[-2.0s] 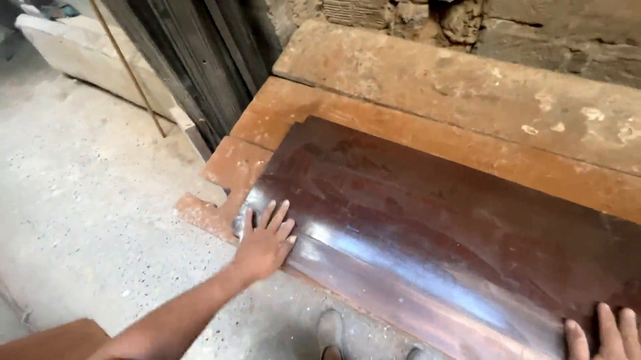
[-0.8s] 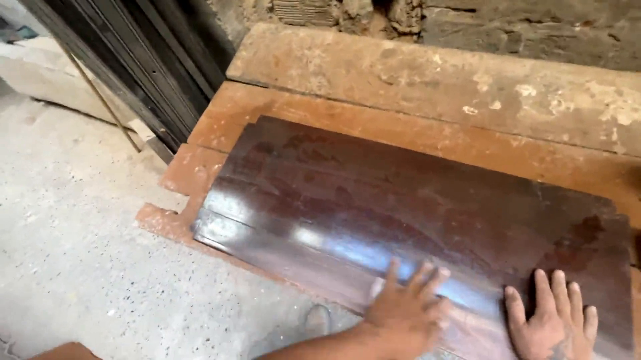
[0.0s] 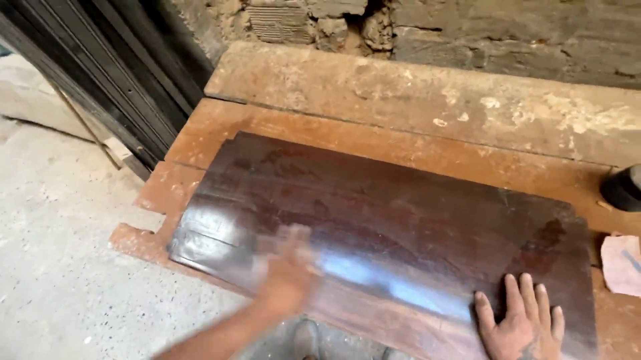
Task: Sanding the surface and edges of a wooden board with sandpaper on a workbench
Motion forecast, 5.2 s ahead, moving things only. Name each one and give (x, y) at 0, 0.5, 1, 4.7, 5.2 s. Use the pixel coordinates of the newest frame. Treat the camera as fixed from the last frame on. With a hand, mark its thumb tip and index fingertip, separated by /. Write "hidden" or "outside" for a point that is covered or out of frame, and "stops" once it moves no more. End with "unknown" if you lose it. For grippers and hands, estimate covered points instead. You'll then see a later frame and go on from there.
folded piece of sandpaper: (283, 257) (286, 261) (273, 277) (233, 247) (250, 243)
left hand: (311, 276)/(302, 238) (309, 276)/(311, 240) (296, 302)/(303, 274) (241, 255)/(245, 252) (256, 254)/(259, 247)

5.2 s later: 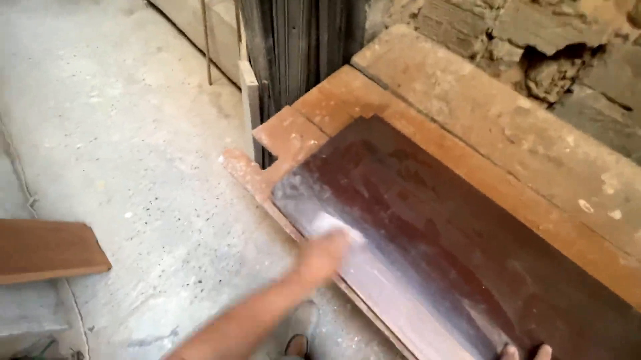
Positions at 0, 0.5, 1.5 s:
folded piece of sandpaper: (334, 232) (325, 233) (338, 244)
left hand: (335, 245)/(338, 239) (328, 253)/(333, 247) (341, 271)/(346, 264)

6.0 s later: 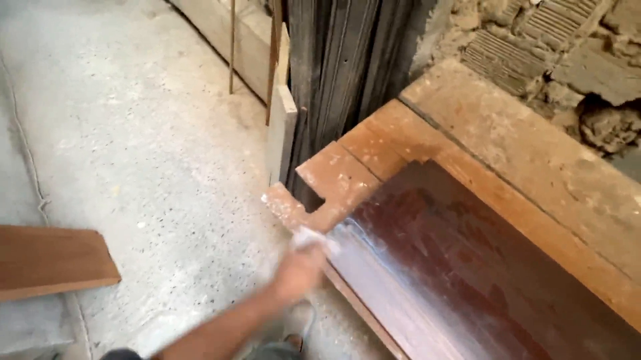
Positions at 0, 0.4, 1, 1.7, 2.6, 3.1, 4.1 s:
folded piece of sandpaper: (314, 243) (219, 283) (254, 275) outside (350, 256) (351, 263) (369, 258)
left hand: (321, 261)/(323, 260) (210, 265)/(216, 282) (253, 258)/(263, 258) (390, 347)/(390, 341) (384, 199)/(388, 178) (382, 201)/(383, 189) (375, 196)/(379, 189)

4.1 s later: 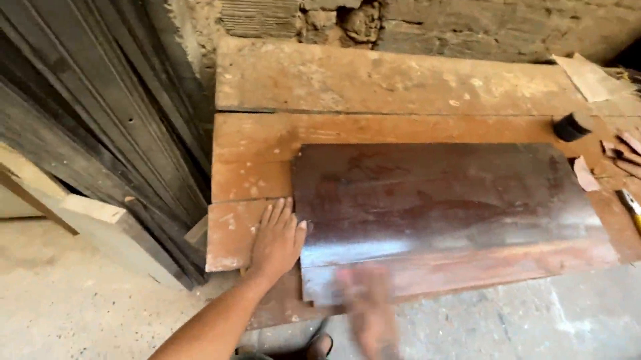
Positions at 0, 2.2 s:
folded piece of sandpaper: (361, 280) (326, 279)

